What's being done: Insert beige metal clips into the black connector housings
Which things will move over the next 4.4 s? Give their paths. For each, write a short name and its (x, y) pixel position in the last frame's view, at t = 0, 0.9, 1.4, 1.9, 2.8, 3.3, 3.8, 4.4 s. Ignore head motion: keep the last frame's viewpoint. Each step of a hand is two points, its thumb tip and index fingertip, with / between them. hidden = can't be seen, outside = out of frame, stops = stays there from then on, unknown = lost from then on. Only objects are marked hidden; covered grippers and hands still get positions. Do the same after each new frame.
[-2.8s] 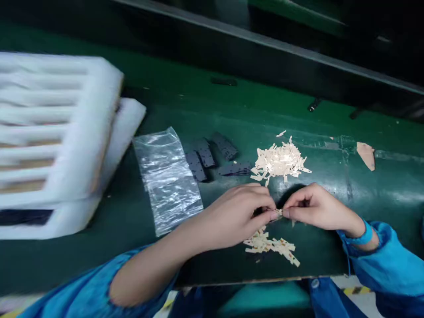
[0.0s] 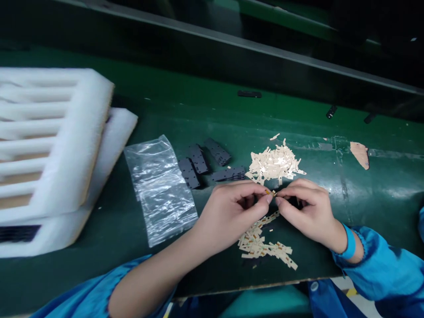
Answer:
small beige and amber clip: (273, 193) (275, 201) (277, 193) (275, 195) (280, 203) (278, 195) (279, 194) (279, 191)
black connector housing: (229, 174) (229, 174) (229, 174) (229, 174) (229, 174) (228, 176) (230, 162) (272, 190)
left hand: (267, 195)/(270, 204) (271, 205)/(275, 202) (271, 195)/(277, 194) (270, 198)/(277, 202) (281, 203)/(272, 212) (233, 174)/(230, 171) (228, 170)/(224, 173) (273, 201)/(278, 173)
right hand: (278, 199)/(276, 202) (278, 187)/(280, 209) (276, 193)/(277, 209) (277, 198)/(280, 198) (275, 211)/(281, 209) (277, 198)/(281, 201) (279, 198)/(282, 198) (280, 188)/(283, 193)

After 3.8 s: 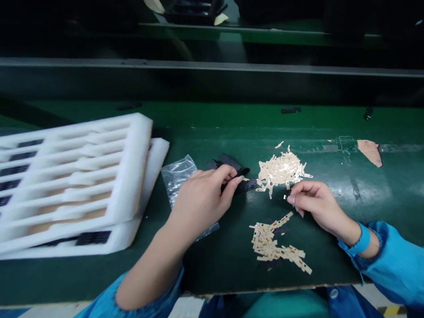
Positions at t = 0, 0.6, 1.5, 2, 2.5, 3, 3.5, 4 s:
black connector housing: (240, 171) (279, 194) (280, 195) (281, 195) (280, 193) (279, 193) (269, 197) (270, 199)
left hand: (239, 179)/(236, 181) (280, 204)/(284, 177) (280, 207)/(288, 180) (281, 208)/(289, 180) (279, 208)/(285, 181) (278, 206)/(284, 178) (281, 201)/(284, 200) (281, 203)/(285, 202)
right hand: (286, 201)/(289, 200) (286, 191)/(289, 196) (286, 193)/(291, 197) (287, 195)/(292, 198) (287, 195)/(289, 196) stops

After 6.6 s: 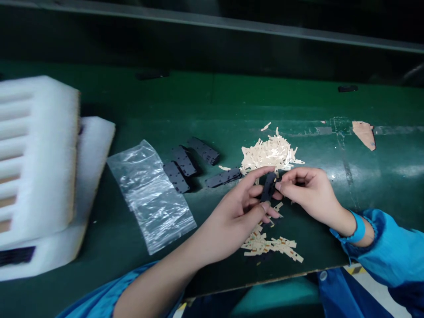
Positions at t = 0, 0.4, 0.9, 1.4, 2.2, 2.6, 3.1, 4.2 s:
left hand: (271, 204)/(274, 172) (272, 204)/(275, 172) (272, 203)/(275, 171) (272, 204)/(275, 172) (271, 205)/(276, 174) (273, 195)/(275, 176) (267, 199)/(276, 178) (266, 201)/(275, 184)
right hand: (278, 188)/(280, 191) (277, 188)/(279, 190) (277, 188)/(279, 190) (277, 188)/(279, 190) (276, 188)/(279, 190) (276, 190)/(279, 194) (276, 190)/(279, 193) (281, 189)/(285, 203)

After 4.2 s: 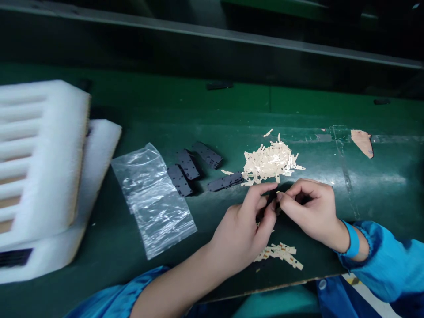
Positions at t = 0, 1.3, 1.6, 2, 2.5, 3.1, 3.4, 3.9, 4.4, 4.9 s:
black connector housing: (269, 201) (277, 197) (277, 197) (274, 192) (275, 191) (273, 187) (274, 192) (274, 193) (274, 192) (270, 191)
left hand: (267, 206)/(276, 189) (267, 206)/(283, 186) (269, 205)/(285, 188) (268, 204)/(279, 182) (271, 204)/(280, 181) (274, 195)/(280, 180) (274, 190)/(279, 185) (276, 189)/(283, 192) (271, 193)/(282, 192) (270, 187)/(275, 190)
right hand: (283, 195)/(286, 208) (284, 197)/(287, 202) (283, 198)/(288, 202) (282, 191)/(284, 188) (283, 194)/(283, 196) (276, 195)/(281, 200) (274, 195)/(284, 199) (271, 198)/(282, 197) (275, 197)/(281, 193) (282, 194)/(286, 186)

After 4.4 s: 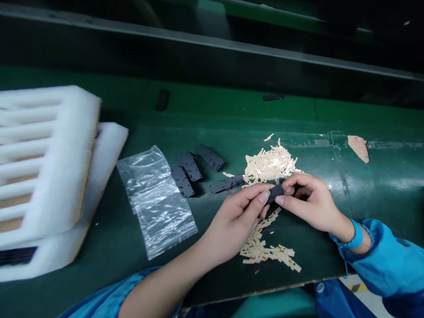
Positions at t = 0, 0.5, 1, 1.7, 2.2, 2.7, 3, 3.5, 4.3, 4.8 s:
black connector housing: (274, 193) (270, 191) (273, 195) (275, 204) (316, 106) stops
small beige and amber clip: hidden (273, 215) (273, 215) (273, 215) (273, 215) (274, 210) (264, 202) (268, 206) (270, 191) (270, 195)
left hand: (271, 195)/(281, 194) (269, 189)/(274, 192) (273, 192)/(279, 197) (268, 196)/(269, 190) (251, 179)/(255, 169) (271, 224)/(265, 216) (265, 194)/(262, 210) (268, 194)/(262, 199) (264, 197)/(275, 196) (259, 200)/(270, 201)
right hand: (274, 199)/(280, 195) (281, 196)/(285, 188) (283, 190)/(286, 195) (272, 213)/(269, 197) (308, 144)/(315, 129) (284, 208)/(286, 209) (270, 207)/(275, 202) (275, 211)/(275, 214) (275, 195)/(275, 202) (275, 198)/(272, 205)

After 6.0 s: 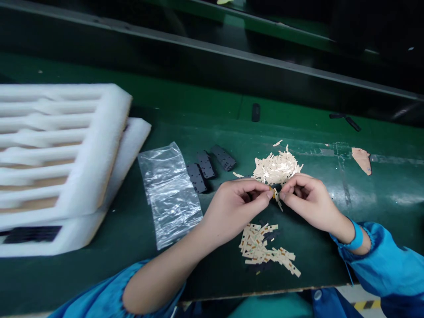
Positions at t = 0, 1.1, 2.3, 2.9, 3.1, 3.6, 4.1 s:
small beige and amber clip: (276, 196) (257, 177) (275, 187) (280, 196) (282, 196) (281, 203) (279, 199)
left hand: (270, 194)/(273, 199) (255, 180)/(254, 181) (269, 193)/(274, 194) (274, 199)/(278, 204) (278, 196)/(278, 196) (282, 202)/(277, 209) (232, 187)/(230, 183)
right hand: (283, 197)/(283, 200) (281, 195)/(297, 203) (277, 198)/(276, 191) (282, 195)/(285, 198) (282, 197)/(284, 201) (277, 208)/(280, 207) (280, 201)/(283, 201)

